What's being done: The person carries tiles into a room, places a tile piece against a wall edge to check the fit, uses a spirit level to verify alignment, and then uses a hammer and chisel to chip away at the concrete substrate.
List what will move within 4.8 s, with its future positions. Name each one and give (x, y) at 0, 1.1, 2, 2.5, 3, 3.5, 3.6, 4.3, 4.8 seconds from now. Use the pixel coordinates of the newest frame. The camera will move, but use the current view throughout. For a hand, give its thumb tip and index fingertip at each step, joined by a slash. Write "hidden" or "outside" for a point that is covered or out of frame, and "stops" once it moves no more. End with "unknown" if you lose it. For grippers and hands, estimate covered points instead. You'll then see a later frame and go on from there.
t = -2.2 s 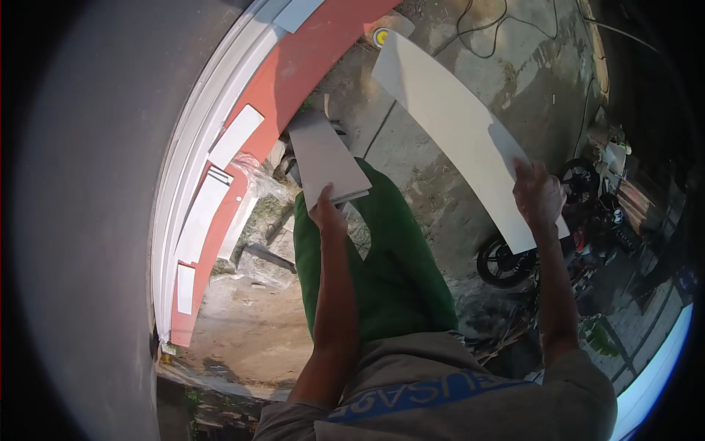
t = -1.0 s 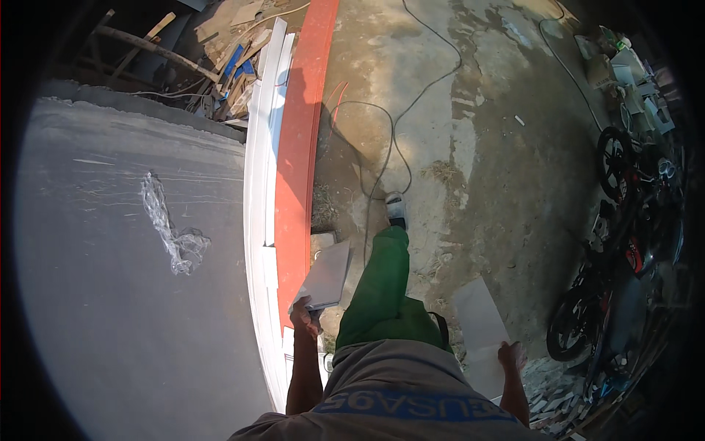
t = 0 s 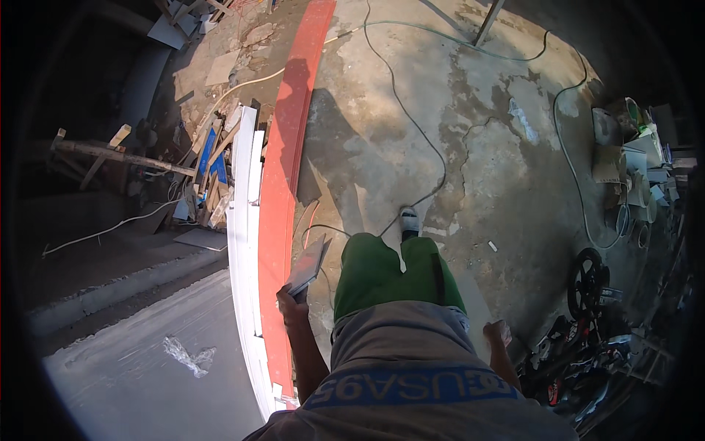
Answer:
stack of white tile strips: (307, 266) (263, 78) (213, 58) (181, 67) (158, 70) (146, 72) (140, 74) (114, 91) (102, 96)
single long white tile: (476, 314) (417, 59) outside outside (211, 0) (181, 13) (174, 17) (143, 39) (131, 49)
left hand: (302, 287)/(289, 284) (249, 90)/(244, 93) (214, 60)/(204, 65) (188, 65)/(173, 75) (159, 69)/(154, 76) (147, 73)/(140, 77) (141, 76)/(134, 80) (113, 93)/(109, 97) (102, 95)/(100, 99)
right hand: (490, 327)/(497, 328) (432, 48)/(443, 52) outside outside outside (181, 5)/outside (175, 8)/(179, 4) (143, 34)/(147, 30) (131, 43)/(133, 38)

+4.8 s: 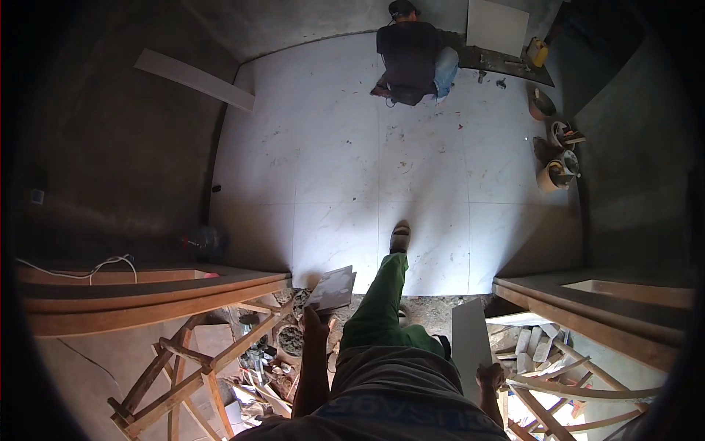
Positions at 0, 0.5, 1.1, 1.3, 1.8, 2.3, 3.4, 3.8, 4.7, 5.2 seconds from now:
stack of white tile strips: (333, 290) (390, 182) (505, 100) (527, 83) (537, 52) (538, 28) (568, 25) (578, 33) (610, 50) (621, 54)
single long white tile: (471, 347) (494, 313) (537, 236) (553, 223) (576, 168) (578, 128) (590, 76) (586, 76) (625, 95) (636, 101)
left hand: (329, 312)/(316, 306) (383, 201)/(376, 190) (494, 109)/(495, 93) (514, 86)/(517, 72) (529, 46)/(525, 46) (533, 22)/(527, 22) (563, 15)/(560, 18) (571, 24)/(573, 22) (607, 42)/(605, 43) (619, 48)/(617, 48)
right hand: (480, 365)/(490, 370) (491, 325)/(499, 335) (544, 255)/(545, 267) (562, 236)/(563, 246) (581, 174)/(584, 187) (585, 135)/(589, 143) (594, 76)/(596, 79) (588, 75)/(588, 78) (627, 91)/(628, 95) (639, 100)/(640, 105)

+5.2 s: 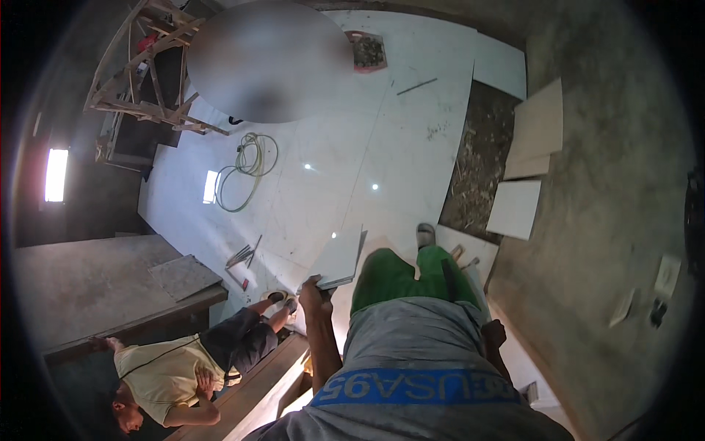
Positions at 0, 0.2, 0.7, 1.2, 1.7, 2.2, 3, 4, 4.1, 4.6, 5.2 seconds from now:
stack of white tile strips: (338, 258) (330, 204) (293, 85) (267, 29) (243, 7) outside outside outside outside (190, 11) (184, 28)
single long white tile: (476, 289) (488, 260) (472, 151) (415, 66) (372, 11) (338, 1) outside outside outside outside outside
left hand: (316, 274)/(317, 269) (311, 235)/(311, 233) (292, 133)/(294, 135) (263, 67)/(265, 70) (240, 33)/(241, 38) (229, 17)/(232, 22) outside (200, 11)/(202, 13) (197, 14)/(199, 16) (193, 26)/(195, 27) (187, 37)/(189, 38)
right hand: (483, 324)/(491, 327) (500, 282)/(510, 284) (492, 166)/(506, 167) (432, 73)/(443, 72) (381, 6)/(394, 5) outside outside outside outside outside outside

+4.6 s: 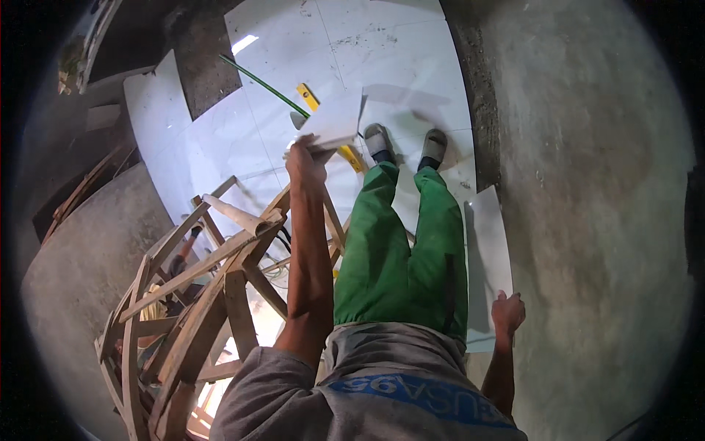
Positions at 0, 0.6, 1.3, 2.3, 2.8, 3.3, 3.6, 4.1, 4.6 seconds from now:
stack of white tile strips: (334, 119) (295, 49) (306, 50) (364, 93) (374, 92) (367, 80) stops
single long white tile: (489, 262) (478, 235) (469, 218) hidden hidden (492, 153) (475, 135) (447, 110) (441, 98)
left hand: (305, 137)/(310, 132) (283, 57)/(289, 58) (303, 66)/(305, 67) (373, 120)/(378, 122) (392, 116)/(397, 117) (401, 124)/(398, 123) (379, 170)/(372, 171) (396, 121)/(404, 125) (390, 119)/(404, 123)
right hand: (502, 293)/(512, 299) (499, 271)/(515, 278) (484, 258)/(511, 260) unknown

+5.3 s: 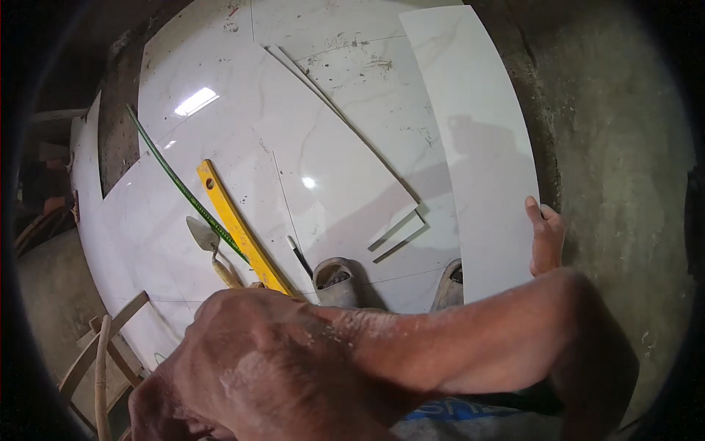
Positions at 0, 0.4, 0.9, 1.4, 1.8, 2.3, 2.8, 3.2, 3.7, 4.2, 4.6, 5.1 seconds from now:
single long white tile: (485, 149) (484, 161) (483, 169) (479, 175) (480, 172) (455, 167) (451, 156) (418, 156) (444, 184) (455, 115) (484, 133) (509, 141)
left hand: (437, 431)/(495, 390) (455, 425)/(518, 370) (450, 425)/(549, 335) (422, 203)/(420, 178) (404, 221)/(408, 200) (420, 168)/(437, 180) (404, 162)/(403, 158) (453, 128)/(440, 64) (410, 102)/(344, 127) (406, 58)/(402, 79) (467, 125)/(471, 156) (500, 156)/(493, 164)
right hand: (532, 201)/(538, 227) (529, 210)/(533, 234) (528, 216)/(534, 240) (520, 212)/(527, 238) (519, 209)/(525, 234) (491, 194)/(478, 199) (498, 175)/(496, 193) (526, 183)/(532, 206) (580, 130)/(596, 112) (506, 154)/(486, 156) (513, 153)/(505, 171) (540, 159)/(542, 183)

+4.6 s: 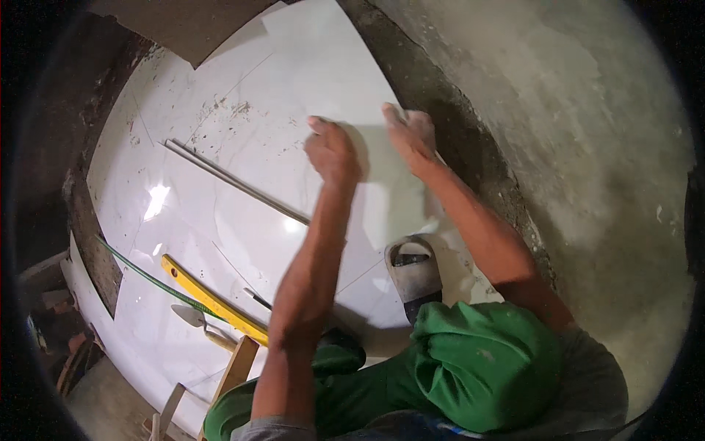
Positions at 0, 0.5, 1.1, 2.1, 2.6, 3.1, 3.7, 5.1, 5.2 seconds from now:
single long white tile: (347, 110) (391, 99) (412, 110) (420, 91) (416, 87) (439, 112) (420, 103) (414, 91) (414, 91)
left hand: (319, 116)/(346, 140) (386, 119)/(388, 130) (396, 113)/(392, 129) (411, 112)/(403, 121) (411, 113)/(403, 122) (412, 123)/(410, 127) (275, 208)/(276, 206) (293, 236)/(296, 233) (295, 236)/(295, 233)
right hand: (388, 110)/(398, 130) (433, 95)/(453, 117) (462, 130)/(476, 129) (496, 151)/(486, 149) (496, 147)/(486, 144) (496, 145)/(487, 141) (491, 150)/(487, 149) (488, 147)/(480, 144) (486, 147)/(478, 144)

